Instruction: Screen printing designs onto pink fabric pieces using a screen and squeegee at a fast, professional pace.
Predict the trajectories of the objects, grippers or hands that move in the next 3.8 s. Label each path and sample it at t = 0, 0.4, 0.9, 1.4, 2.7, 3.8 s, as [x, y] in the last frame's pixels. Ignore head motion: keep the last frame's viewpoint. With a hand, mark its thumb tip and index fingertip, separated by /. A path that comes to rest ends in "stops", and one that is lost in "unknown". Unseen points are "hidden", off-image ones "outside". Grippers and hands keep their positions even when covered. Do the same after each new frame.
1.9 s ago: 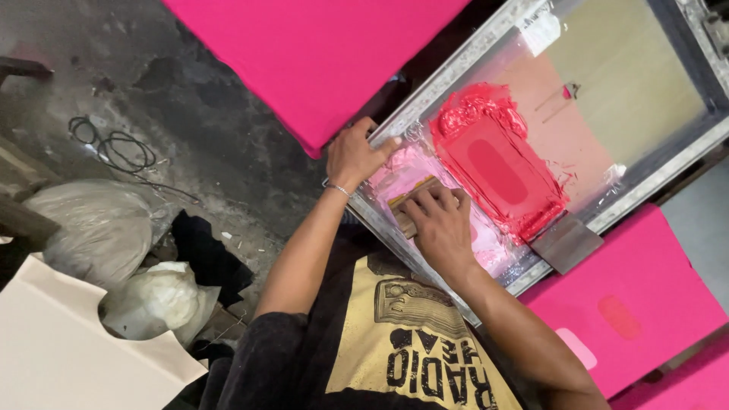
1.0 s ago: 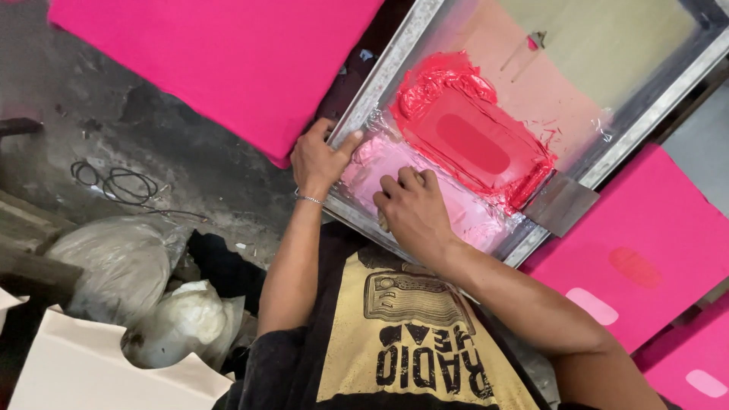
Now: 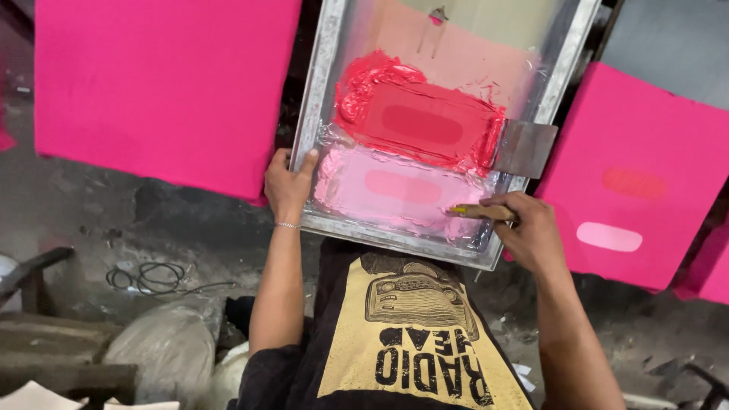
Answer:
wooden squeegee with yellow blade: [483, 212] [493, 215] [375, 184] [348, 192] [500, 218] [497, 219]
dark gray squeegee: [524, 148] [524, 148] [524, 148] [524, 148] [524, 148] [385, 115]
right hand: [490, 224]/[485, 206] [490, 219]/[506, 203] [382, 201]/[371, 200] [339, 205]/[339, 203] [496, 224]/[517, 214] [395, 110]/[386, 111]

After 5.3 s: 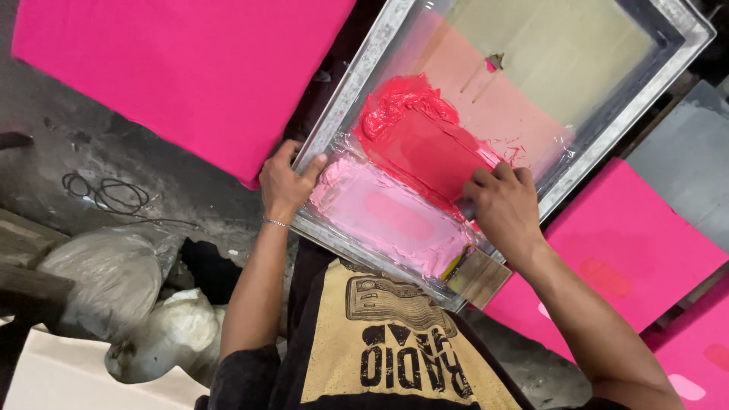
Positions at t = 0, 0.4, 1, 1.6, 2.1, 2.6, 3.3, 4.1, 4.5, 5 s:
metal-framed printing screen: [478, 114] [485, 122] [476, 132] [471, 121] [469, 127] [478, 120] [474, 108] [468, 106] [464, 111] [473, 109]
dark gray squeegee: [475, 200] [514, 193] [540, 208] [531, 195] [542, 197] [540, 198] [438, 138] [421, 165] [482, 210] [404, 145]
left hand: [322, 159]/[308, 153] [321, 159]/[304, 154] [311, 148]/[298, 150] [313, 148]/[300, 149] [319, 144]/[302, 141] [329, 152]/[308, 146] [325, 152]/[311, 145] stops
right hand: [472, 201]/[472, 202] [511, 205]/[526, 190] [559, 201]/[562, 191] [550, 192]/[555, 185] [557, 190]/[561, 182] [554, 192]/[554, 187] [434, 151]/[436, 133] [420, 164]/[415, 163] [467, 200]/[477, 206] [397, 150]/[399, 144]

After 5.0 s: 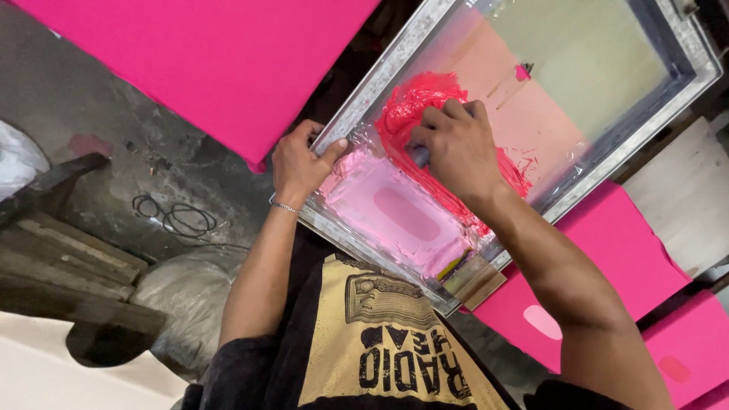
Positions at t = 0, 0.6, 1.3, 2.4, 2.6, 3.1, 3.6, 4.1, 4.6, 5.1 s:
metal-framed printing screen: [501, 123] [488, 121] [493, 114] [489, 126] [491, 122] [480, 140] [483, 134] [475, 133] [485, 130] [486, 128]
wooden squeegee with yellow blade: [472, 280] [472, 280] [472, 280] [467, 281] [447, 264] [369, 215] [368, 225] [440, 265] [353, 210] [422, 249]
dark gray squeegee: [426, 149] [471, 198] [530, 223] stops
left hand: [342, 145]/[326, 136] [340, 142]/[324, 133] [334, 130]/[317, 124] [339, 139]/[324, 132] [340, 139]/[323, 129] [341, 139]/[325, 126] [343, 137]/[323, 131] [343, 132]/[321, 128] stops
right hand: [418, 154]/[421, 148] [459, 197]/[466, 198] [522, 225]/[544, 214] [459, 279]/[475, 287] [443, 264]/[457, 266] [377, 220]/[366, 216] [373, 218]/[367, 225] [445, 267]/[439, 263] [356, 199]/[354, 205] [430, 247]/[421, 248]

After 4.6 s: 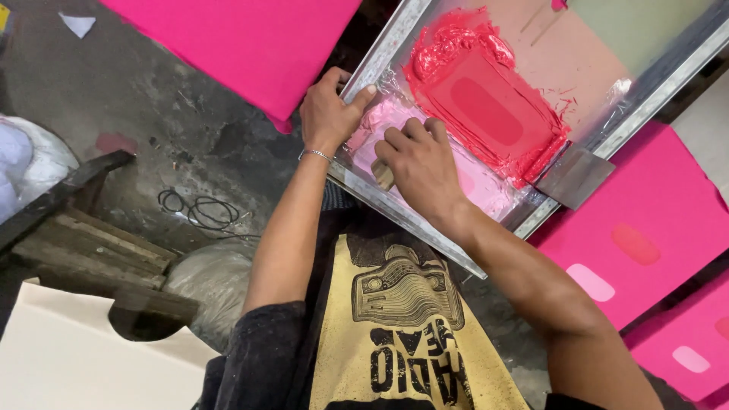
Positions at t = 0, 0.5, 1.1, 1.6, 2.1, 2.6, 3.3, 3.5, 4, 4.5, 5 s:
metal-framed printing screen: [526, 68] [527, 68] [538, 80] [533, 79] [540, 77] [525, 73] [519, 67] [524, 61] [525, 65] [508, 62] [515, 56]
wooden squeegee with yellow blade: [390, 166] [461, 205] [512, 225] [522, 227] [529, 224] [513, 220] [508, 217] [515, 217] [424, 155] [387, 150] [456, 193]
left hand: [373, 87]/[351, 85] [371, 83]/[349, 83] [365, 90]/[338, 87] [362, 79]/[344, 89] [366, 85]/[354, 98] [352, 77]/[336, 88] [361, 87]/[343, 83] [359, 87]/[345, 82] [368, 89]/[349, 83] [366, 87]/[350, 80] [371, 81]/[348, 80]
right hand: [393, 152]/[391, 159] [471, 202]/[461, 203] [521, 230]/[531, 222] [540, 233]/[547, 222] [544, 233]/[544, 224] [529, 225]/[538, 217] [525, 222]/[532, 212] [524, 222]/[532, 220] [421, 161]/[439, 156] [390, 152]/[381, 148] [462, 195]/[447, 191]

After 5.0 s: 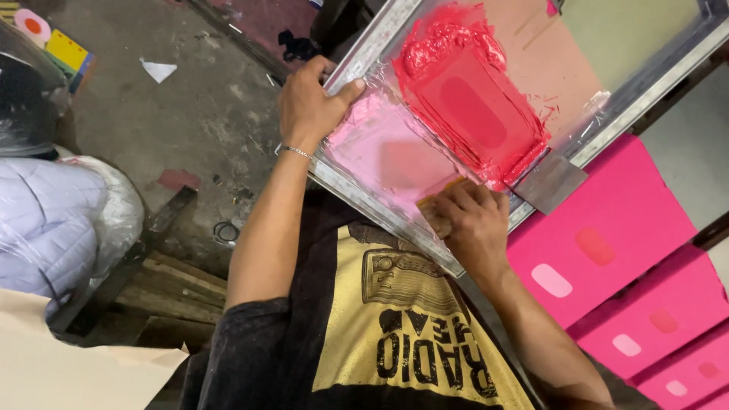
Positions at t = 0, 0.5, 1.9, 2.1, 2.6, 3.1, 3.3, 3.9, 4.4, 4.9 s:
metal-framed printing screen: [518, 71] [522, 74] [518, 65] [514, 67] [518, 65] [526, 64] [527, 54] [505, 63] [528, 53] [509, 51]
wooden squeegee with yellow blade: [445, 206] [376, 167] [484, 235] stops
dark gray squeegee: [548, 181] [548, 181] [548, 181] [548, 181] [544, 163] [455, 106] [436, 77] [492, 150] [449, 96] [468, 131]
right hand: [452, 210]/[437, 205] [364, 166]/[374, 163] [486, 235]/[501, 234] [484, 234]/[507, 237] [544, 159]/[557, 163] [469, 100]/[454, 87] [447, 75]/[437, 67] [508, 136]/[497, 143] [446, 96]/[458, 93] [462, 121]/[477, 121]

